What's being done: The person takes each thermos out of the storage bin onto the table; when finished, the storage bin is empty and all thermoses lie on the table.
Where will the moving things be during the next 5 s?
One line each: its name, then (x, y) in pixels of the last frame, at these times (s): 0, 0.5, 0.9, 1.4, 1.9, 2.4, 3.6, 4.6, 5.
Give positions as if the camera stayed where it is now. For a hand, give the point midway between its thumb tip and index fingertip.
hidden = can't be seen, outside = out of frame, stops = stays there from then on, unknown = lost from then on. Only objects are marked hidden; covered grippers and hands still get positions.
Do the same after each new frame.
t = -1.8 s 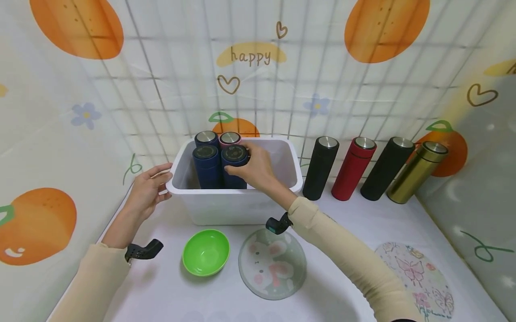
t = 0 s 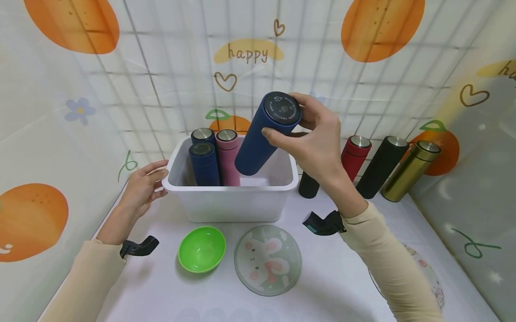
navy blue thermos with black lid top: (264, 136) (291, 129) (309, 128) (336, 134) (344, 154) (330, 175) (319, 190) (319, 192) (314, 196)
right hand: (272, 115) (310, 104) (335, 104) (363, 110) (362, 130) (341, 151) (325, 168) (327, 170) (333, 162)

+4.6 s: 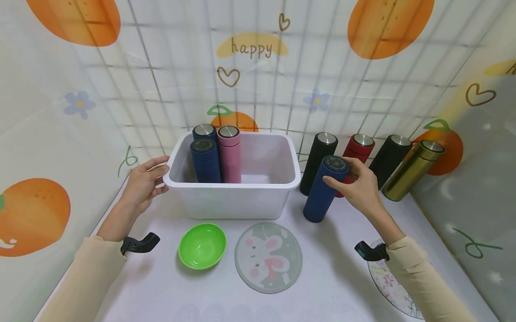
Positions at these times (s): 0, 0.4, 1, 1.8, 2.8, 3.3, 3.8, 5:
right hand: (330, 169) (336, 160) (338, 137) (308, 118) (274, 112) (261, 113) (251, 120) (225, 137)

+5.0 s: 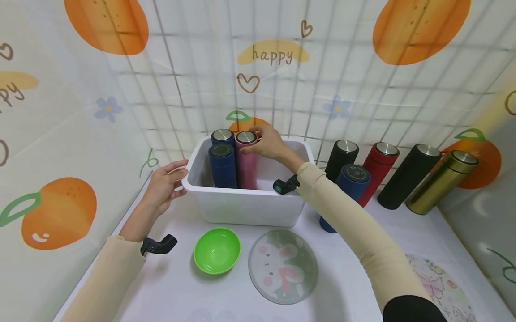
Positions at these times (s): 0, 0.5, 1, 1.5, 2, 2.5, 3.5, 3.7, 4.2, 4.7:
pink thermos: (247, 161) (247, 162) (252, 160) (256, 153) (266, 139) (283, 133) (346, 165) (356, 168) (375, 181) (389, 195)
right hand: (243, 142) (242, 143) (246, 140) (252, 129) (266, 113) (283, 102) (357, 128) (370, 133) (392, 149) (406, 165)

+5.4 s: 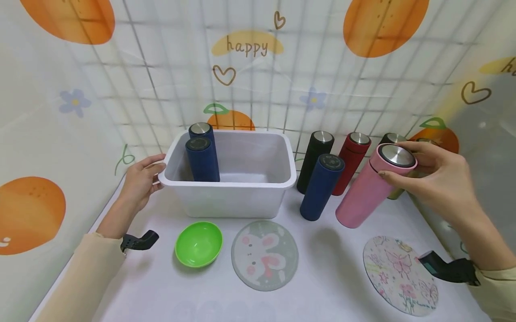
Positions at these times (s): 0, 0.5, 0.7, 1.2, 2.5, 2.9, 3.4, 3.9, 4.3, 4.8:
pink thermos: (373, 187) (367, 185) (364, 183) (356, 185) (355, 191) (361, 193) stops
right hand: (387, 162) (383, 160) (377, 158) (368, 163) (367, 168) (377, 157) (372, 144) (330, 145) (291, 147) (269, 147)

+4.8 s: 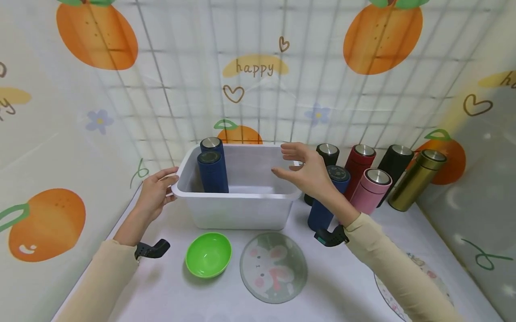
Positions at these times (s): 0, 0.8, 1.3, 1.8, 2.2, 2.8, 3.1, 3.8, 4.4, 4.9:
right hand: (275, 158) (259, 162) (242, 167) (232, 165) (224, 166) (214, 163) (212, 162) (211, 165) (210, 166) (215, 163)

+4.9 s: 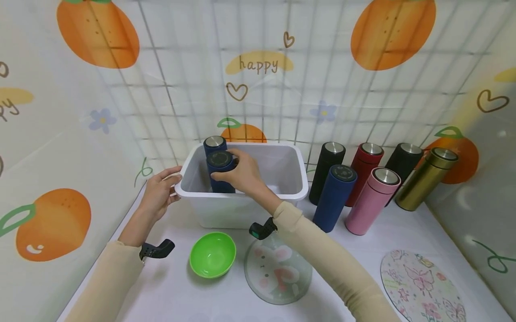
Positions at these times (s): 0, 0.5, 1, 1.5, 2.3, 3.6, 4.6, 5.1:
navy blue thermos with black lid top: (222, 174) (232, 166) (241, 162) (262, 155) (304, 164) (368, 220) (398, 227) (411, 219)
right hand: (218, 162) (231, 152) (243, 145) (269, 140) (319, 149) (386, 205) (413, 206) (427, 197)

